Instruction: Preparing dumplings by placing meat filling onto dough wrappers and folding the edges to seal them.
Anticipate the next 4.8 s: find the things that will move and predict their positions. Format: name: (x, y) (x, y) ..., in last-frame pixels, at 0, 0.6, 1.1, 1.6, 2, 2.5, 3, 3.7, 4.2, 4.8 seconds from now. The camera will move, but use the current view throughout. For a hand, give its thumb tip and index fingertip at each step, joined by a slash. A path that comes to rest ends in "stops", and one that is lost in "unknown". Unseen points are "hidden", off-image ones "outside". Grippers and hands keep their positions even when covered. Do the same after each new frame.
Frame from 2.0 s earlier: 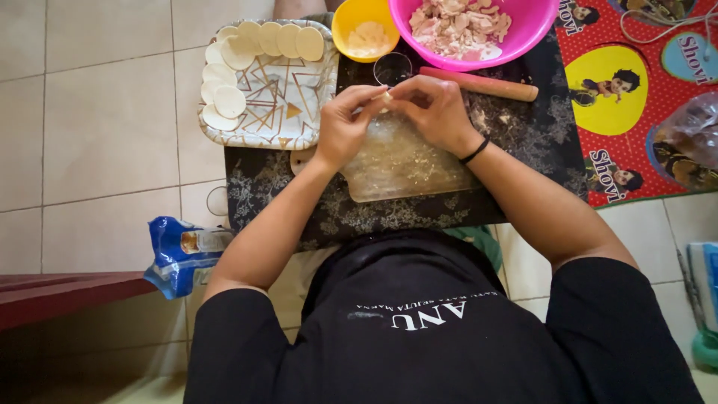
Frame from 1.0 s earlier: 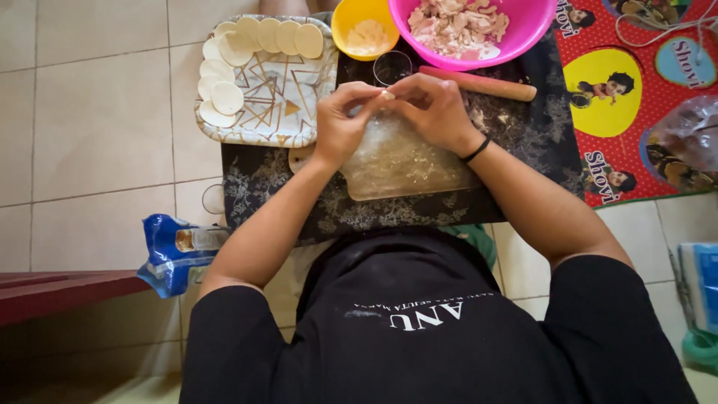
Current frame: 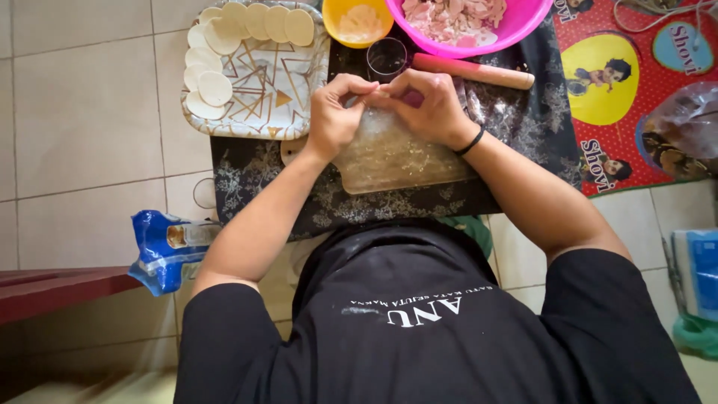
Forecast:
left hand: (374, 101)/(377, 90) (378, 92)/(373, 83) (380, 92)/(379, 79) (383, 95)/(379, 88) (388, 90)/(385, 69) (391, 94)/(387, 85) (384, 90)/(380, 75) (380, 87)/(379, 77) stops
right hand: (377, 100)/(387, 99) (377, 101)/(381, 61) (380, 103)/(384, 54) (380, 103)/(375, 62) (379, 107)/(376, 57) (381, 109)/(372, 69) (383, 94)/(384, 74) (375, 101)/(378, 75) (379, 104)/(380, 83) (382, 100)/(383, 82)

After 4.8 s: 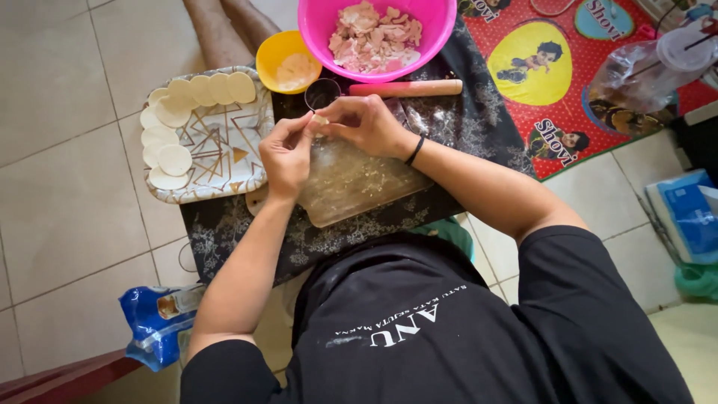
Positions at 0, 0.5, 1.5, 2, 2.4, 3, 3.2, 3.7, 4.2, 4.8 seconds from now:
small pale dough piece: (321, 120) (319, 121) (317, 127) (319, 126) (318, 126) (323, 131) (322, 128) (327, 135) (322, 130) (323, 128)
left hand: (319, 124)/(313, 116) (318, 122)/(314, 116) (318, 125)/(313, 122) (320, 125)/(314, 121) (317, 128)/(311, 122) (328, 131)/(324, 126) (322, 130)/(318, 122) (329, 135)/(323, 129) (323, 126)/(318, 119) (324, 130)/(318, 124)
right hand: (322, 131)/(318, 115) (319, 129)/(318, 117) (320, 136)/(320, 128) (320, 138)/(320, 131) (320, 138)/(318, 129) (323, 141)/(321, 138) stops

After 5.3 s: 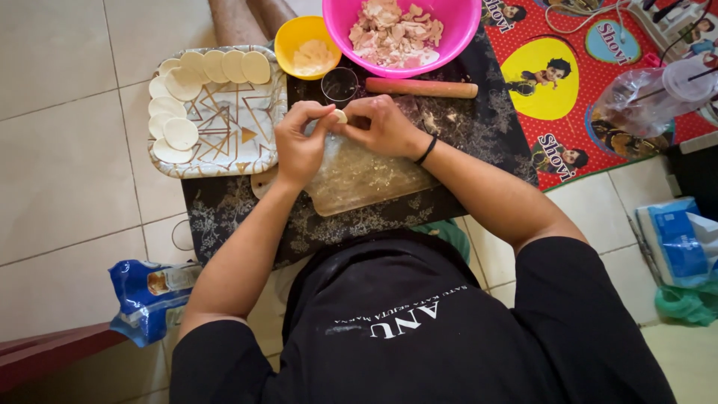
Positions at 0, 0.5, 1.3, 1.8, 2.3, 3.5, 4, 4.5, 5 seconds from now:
right hand: (334, 130)/(339, 127) (332, 129)/(337, 123) (336, 130)/(339, 123) (334, 129)/(340, 128) (332, 125)/(335, 122) (337, 131)/(334, 121) (335, 128)/(339, 120) (336, 121)/(337, 112) (339, 123)/(335, 112)

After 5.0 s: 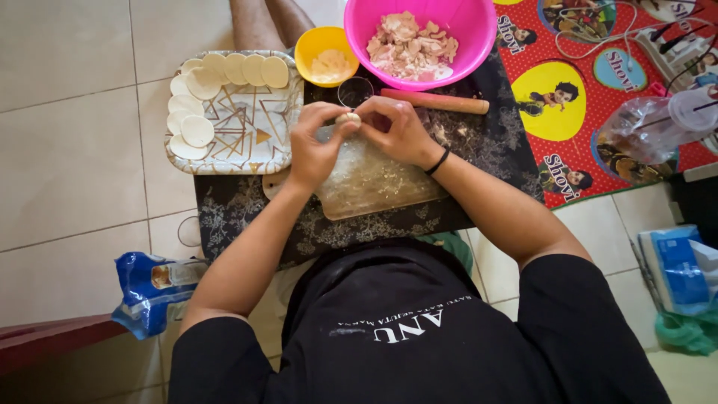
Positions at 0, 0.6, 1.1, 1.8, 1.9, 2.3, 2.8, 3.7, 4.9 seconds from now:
left hand: (361, 125)/(351, 114) (354, 114)/(350, 109) (349, 111)/(347, 106) (344, 118)/(345, 110) (349, 118)/(347, 111) (353, 123)/(352, 108) (357, 122)/(355, 114) (345, 112)/(342, 93) (348, 115)/(343, 107)
right hand: (354, 129)/(351, 118) (354, 130)/(354, 119) (355, 124)/(355, 116) (352, 132)/(348, 103) (352, 130)/(350, 103) (354, 126)/(356, 100) (351, 132)/(347, 100) (350, 121)/(347, 81) (348, 120)/(347, 81)

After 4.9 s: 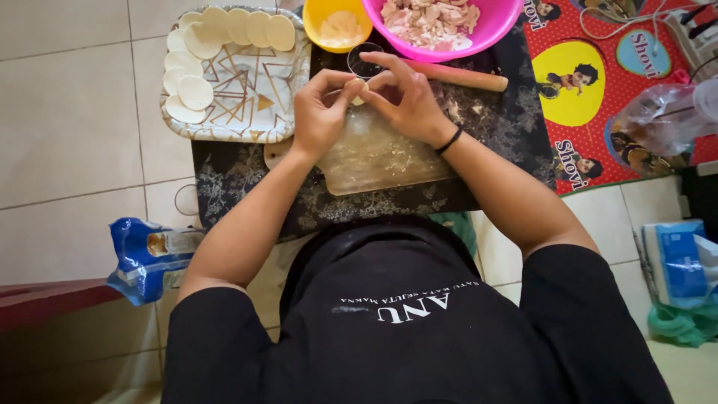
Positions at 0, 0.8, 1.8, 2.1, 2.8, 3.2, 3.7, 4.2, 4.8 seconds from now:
right hand: (360, 95)/(362, 52) (360, 103)/(358, 59) (361, 111)/(356, 58) (359, 108)/(357, 58) (362, 105)/(360, 55) (364, 97)/(363, 68) (366, 95)/(367, 73) (361, 97)/(362, 83) (360, 99)/(363, 78)

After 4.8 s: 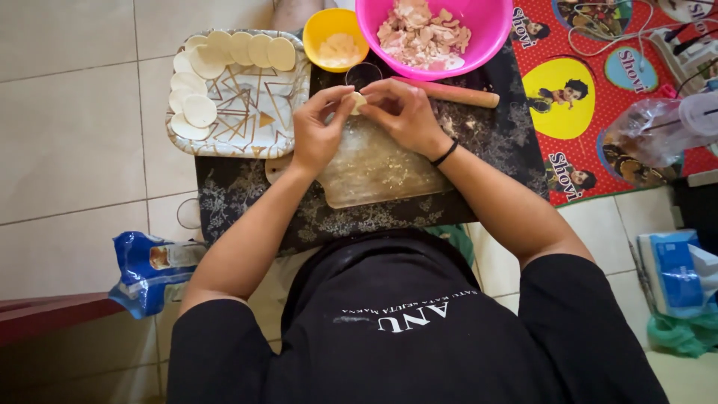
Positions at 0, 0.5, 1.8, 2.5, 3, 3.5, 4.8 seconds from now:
small pale dough piece: (357, 103) (359, 107) (363, 106) (363, 105) (373, 113) (369, 109) (368, 109)
left hand: (357, 101)/(355, 86) (359, 106)/(353, 99) (362, 104)/(362, 99) (359, 103)/(359, 97) (373, 115)/(371, 107) (366, 110)/(364, 104) (368, 105)/(365, 98)
right hand: (359, 112)/(361, 92) (363, 111)/(365, 101) (360, 119)/(360, 109) (363, 118)/(363, 111) (364, 123)/(365, 118) (365, 120)/(366, 119) (364, 123)/(371, 123)

